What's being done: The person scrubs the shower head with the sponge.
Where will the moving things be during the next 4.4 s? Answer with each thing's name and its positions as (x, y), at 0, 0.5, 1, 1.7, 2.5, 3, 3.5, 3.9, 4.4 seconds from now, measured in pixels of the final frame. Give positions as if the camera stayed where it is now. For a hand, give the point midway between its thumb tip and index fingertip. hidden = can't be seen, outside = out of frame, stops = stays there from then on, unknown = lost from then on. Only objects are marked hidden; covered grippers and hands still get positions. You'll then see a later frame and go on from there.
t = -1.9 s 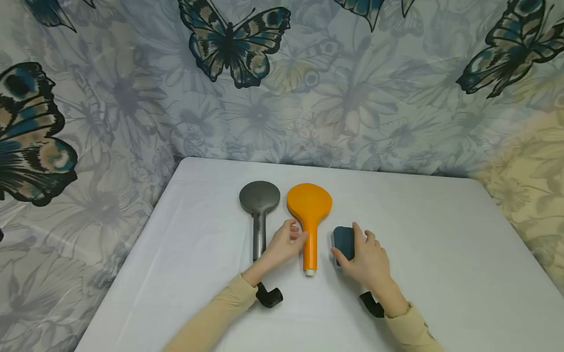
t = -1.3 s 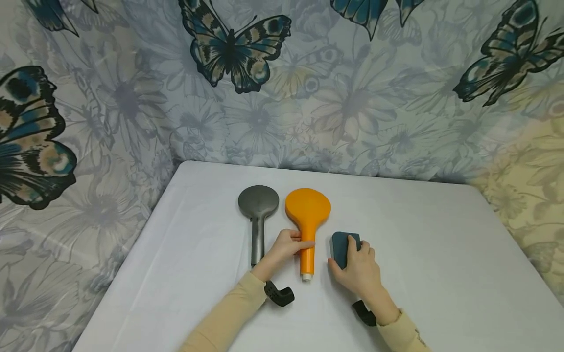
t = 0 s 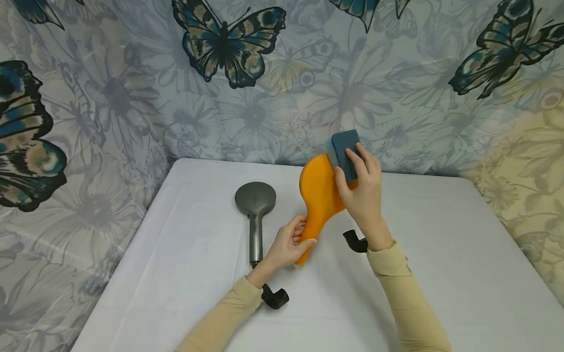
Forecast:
orange shower head: (320, 201) (334, 168) (310, 202) (318, 200) (314, 196) (308, 200) (307, 199) (314, 204) (309, 203)
blue sponge: (345, 157) (308, 181) (322, 168) (351, 154) (350, 162) (324, 182) (328, 188) (346, 178) (336, 187)
right hand: (348, 162) (314, 190) (327, 177) (350, 164) (353, 172) (332, 194) (336, 200) (353, 191) (342, 202)

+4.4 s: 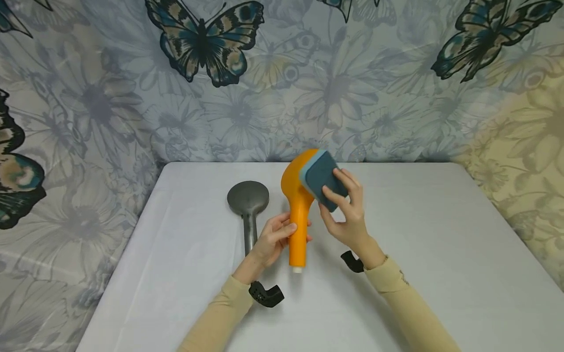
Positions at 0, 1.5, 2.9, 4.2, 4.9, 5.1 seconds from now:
orange shower head: (299, 198) (318, 197) (314, 199) (328, 179) (320, 198) (309, 185)
blue sponge: (323, 180) (351, 155) (350, 164) (307, 197) (357, 166) (362, 171)
left hand: (310, 221) (307, 225) (300, 216) (299, 217) (303, 219) (301, 213)
right hand: (330, 195) (364, 156) (360, 166) (312, 211) (364, 170) (372, 172)

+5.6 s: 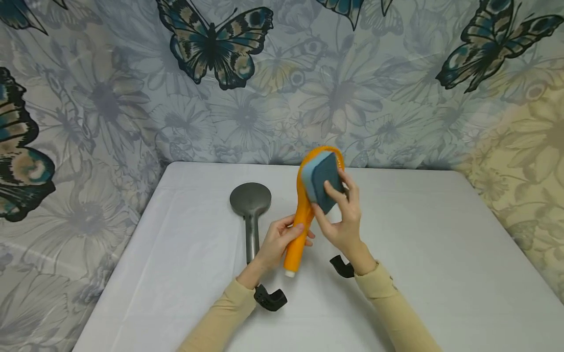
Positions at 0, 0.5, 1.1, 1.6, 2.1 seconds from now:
blue sponge: (323, 182) (329, 172) (309, 187) (343, 174) (332, 181)
right hand: (329, 194) (334, 181) (319, 194) (346, 182) (339, 190)

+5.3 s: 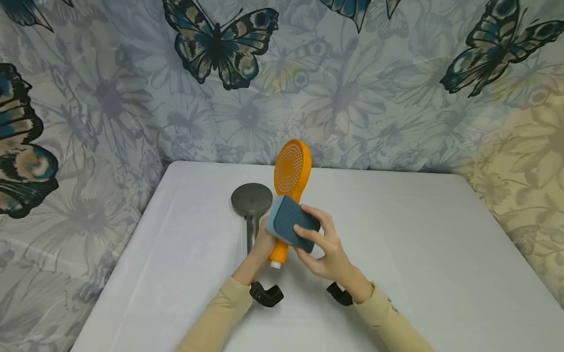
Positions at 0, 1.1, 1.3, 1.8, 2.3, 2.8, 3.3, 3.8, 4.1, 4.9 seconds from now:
orange shower head: (290, 191) (291, 197) (293, 173) (286, 189) (275, 181) (277, 192) (271, 181) (277, 195) (279, 190) (281, 192)
blue sponge: (293, 224) (292, 231) (297, 208) (290, 224) (293, 207) (283, 231) (291, 204) (283, 240) (295, 217) (300, 223)
left hand: (296, 215) (301, 214) (302, 218) (295, 212) (293, 211) (285, 206) (291, 208) (283, 207) (288, 209) (288, 202)
right hand: (300, 241) (301, 245) (305, 220) (296, 241) (300, 224) (290, 247) (295, 219) (291, 253) (302, 231) (310, 232)

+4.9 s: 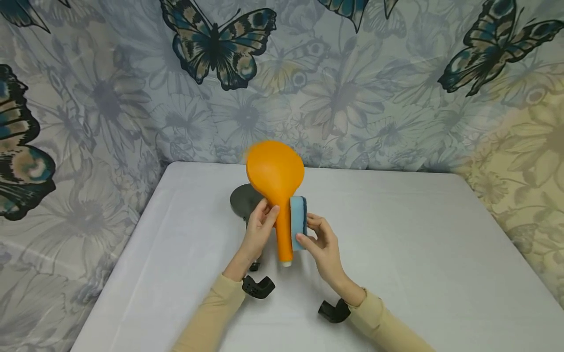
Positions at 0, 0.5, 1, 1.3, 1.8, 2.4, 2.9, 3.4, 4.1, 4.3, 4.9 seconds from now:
orange shower head: (279, 193) (282, 200) (308, 208) (312, 212) (310, 213) (300, 219) stops
gray shower head: (246, 210) (246, 210) (246, 210) (246, 210) (246, 210) (246, 210) (246, 210) (250, 217) (272, 206) (298, 187) (297, 178)
blue sponge: (299, 223) (302, 246) (340, 248) (345, 239) (343, 239) (342, 239) (340, 239) (340, 238) (311, 209) (280, 206) (282, 198)
left hand: (287, 202) (291, 207) (307, 214) (309, 217) (308, 217) (307, 227) (255, 215) (257, 226) (278, 224) (293, 233) (292, 227)
right hand: (309, 232) (312, 256) (348, 251) (353, 242) (346, 245) (345, 241) (348, 236) (344, 245) (314, 221) (287, 218) (292, 210)

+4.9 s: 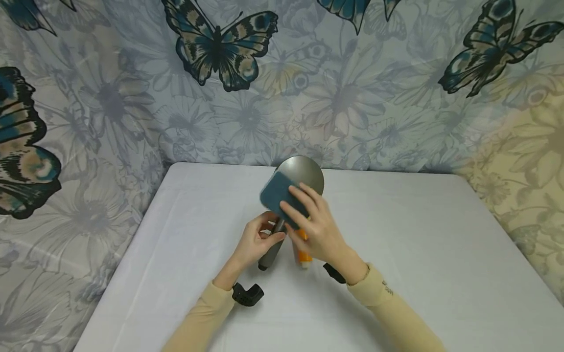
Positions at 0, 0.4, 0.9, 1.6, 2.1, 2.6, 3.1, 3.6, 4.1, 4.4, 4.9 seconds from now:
gray shower head: (299, 178) (294, 206) (298, 177) (294, 173) (287, 199) (283, 199) (272, 191) (285, 202) (280, 216) (286, 201) (283, 196)
blue sponge: (284, 198) (320, 161) (278, 196) (286, 200) (322, 173) (312, 181) (296, 196) (322, 170) (294, 196) (320, 172) (325, 181)
left hand: (293, 227) (294, 230) (290, 225) (290, 222) (291, 222) (290, 221) (289, 219) (292, 222) (291, 222) (293, 224) (287, 214)
right hand: (294, 210) (322, 172) (289, 206) (297, 210) (326, 182) (319, 192) (306, 208) (329, 181) (305, 208) (331, 178) (336, 185)

